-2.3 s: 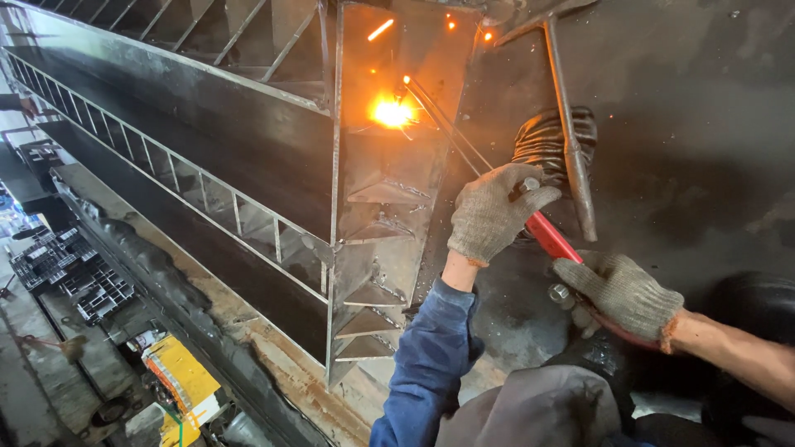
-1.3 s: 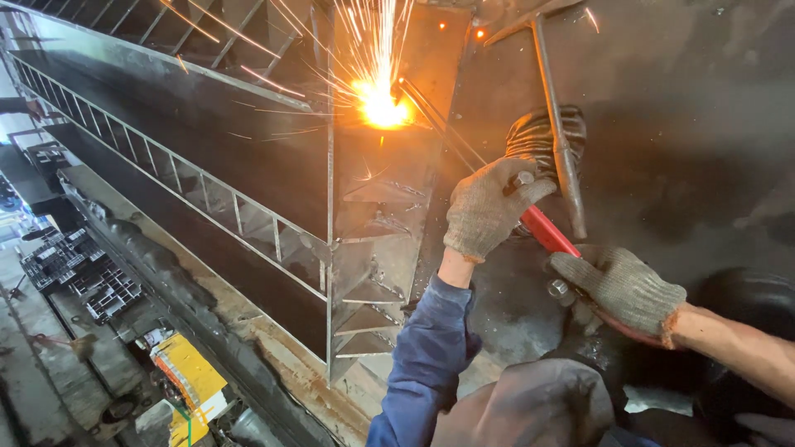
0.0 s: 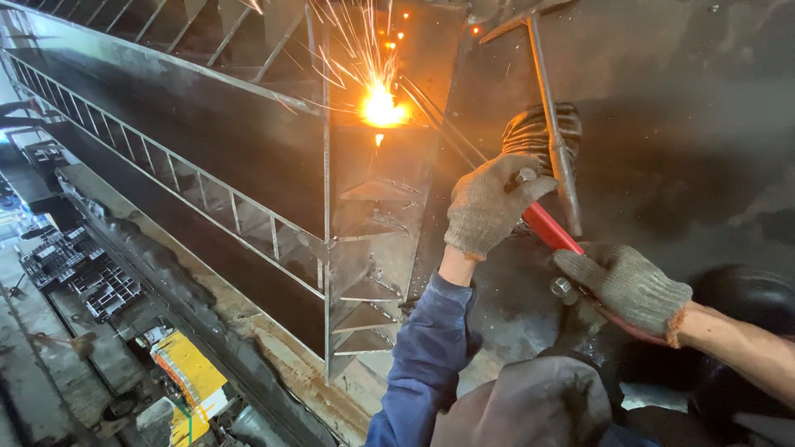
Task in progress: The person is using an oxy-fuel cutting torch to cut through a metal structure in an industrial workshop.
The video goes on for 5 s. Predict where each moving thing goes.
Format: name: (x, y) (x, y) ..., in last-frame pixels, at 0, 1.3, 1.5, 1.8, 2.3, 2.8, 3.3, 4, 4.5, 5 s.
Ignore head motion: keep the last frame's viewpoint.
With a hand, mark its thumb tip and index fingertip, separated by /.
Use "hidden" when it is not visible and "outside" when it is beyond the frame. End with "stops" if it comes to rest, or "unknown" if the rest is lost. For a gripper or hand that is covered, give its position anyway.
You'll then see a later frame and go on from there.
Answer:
red-handled cutting torch: (525, 207) (525, 205) (526, 204) (527, 204) (527, 203) (527, 202) (526, 202) (528, 200) (524, 196) (521, 191)
left hand: (550, 185)/(533, 166) (551, 182)/(536, 165) (550, 182)/(534, 162) (553, 182)/(536, 164) (554, 181)/(537, 163) (553, 181)/(537, 167) (553, 181)/(536, 169) (549, 180)/(538, 162) (542, 171)/(535, 153) (537, 168)/(528, 151)
right hand: (551, 260)/(550, 271) (554, 256)/(555, 273) (555, 257)/(554, 273) (554, 255)/(561, 276) (557, 254)/(566, 274) (560, 255)/(565, 266) (563, 258)/(581, 283) (562, 257)/(580, 278) (562, 248)/(587, 277) (563, 246)/(593, 273)

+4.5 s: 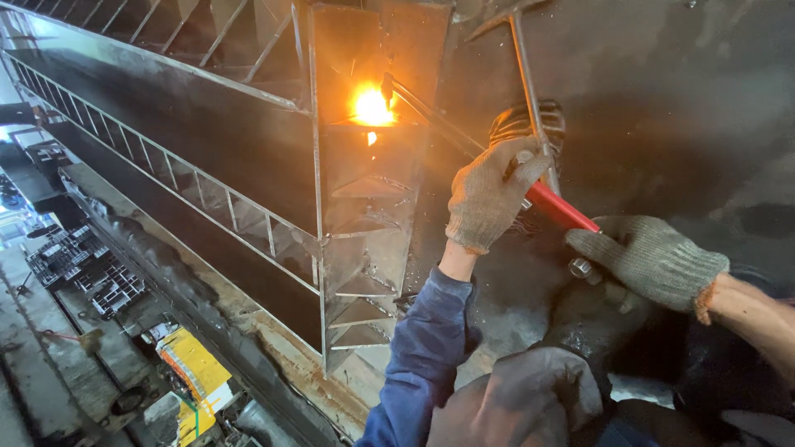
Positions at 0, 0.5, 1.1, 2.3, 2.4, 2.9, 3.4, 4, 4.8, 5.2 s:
right hand: (565, 239)/(589, 268) (565, 237)/(595, 263) (574, 243)/(585, 253) (568, 240)/(585, 249) (566, 240)/(585, 247) (573, 239)/(590, 252) stops

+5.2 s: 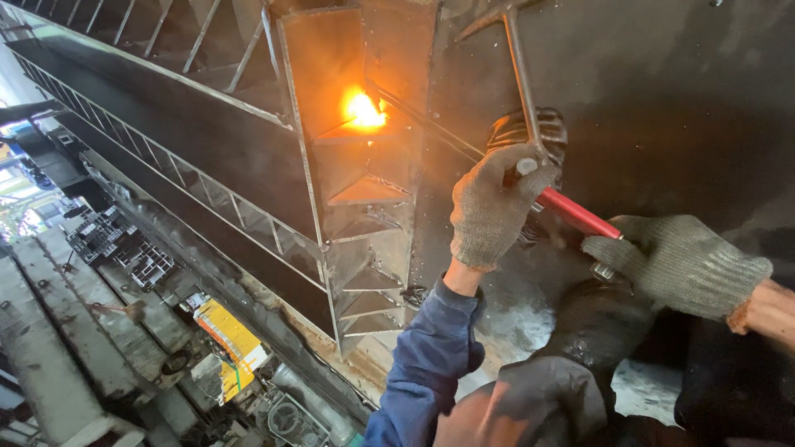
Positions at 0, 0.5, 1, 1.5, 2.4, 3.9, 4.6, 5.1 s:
right hand: (584, 249)/(607, 260) (582, 250)/(608, 261) (591, 250)/(611, 257) (592, 247)/(611, 248) (592, 248)/(609, 248) (590, 249)/(612, 264) (593, 248)/(620, 266) (596, 247)/(625, 268)

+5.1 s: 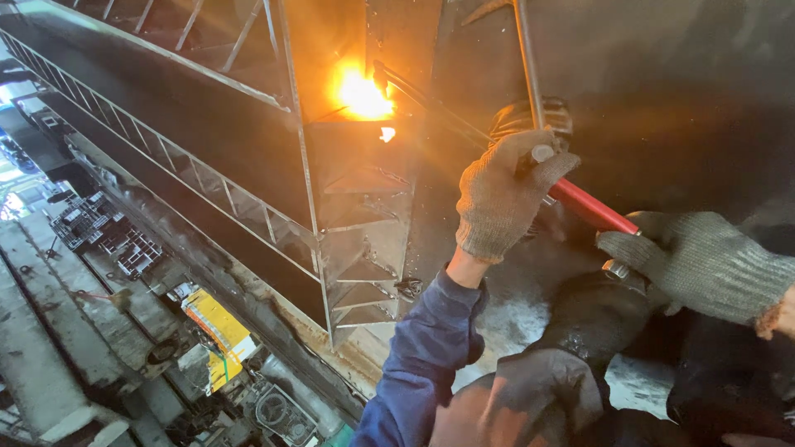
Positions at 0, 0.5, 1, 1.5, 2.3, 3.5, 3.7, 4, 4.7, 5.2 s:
red-handled cutting torch: (542, 178) (545, 179) (545, 181) (547, 183) (549, 182) (551, 185) (551, 184) (552, 184) (557, 185) (558, 185)
left hand: (569, 162)/(551, 139) (574, 163)/(558, 143) (577, 165)/(561, 141) (580, 169)/(557, 140) (581, 169)/(561, 143) (584, 170)/(563, 146) (585, 170)/(563, 144) (587, 171)/(567, 147) stops
right hand: (602, 241)/(628, 263) (605, 243)/(631, 269) (606, 246)/(633, 265) (607, 248)/(632, 266) (610, 249)/(630, 257) (616, 254)/(637, 266) (616, 254)/(635, 264) (617, 255)/(641, 270) (622, 256)/(643, 269) (624, 257)/(644, 267)

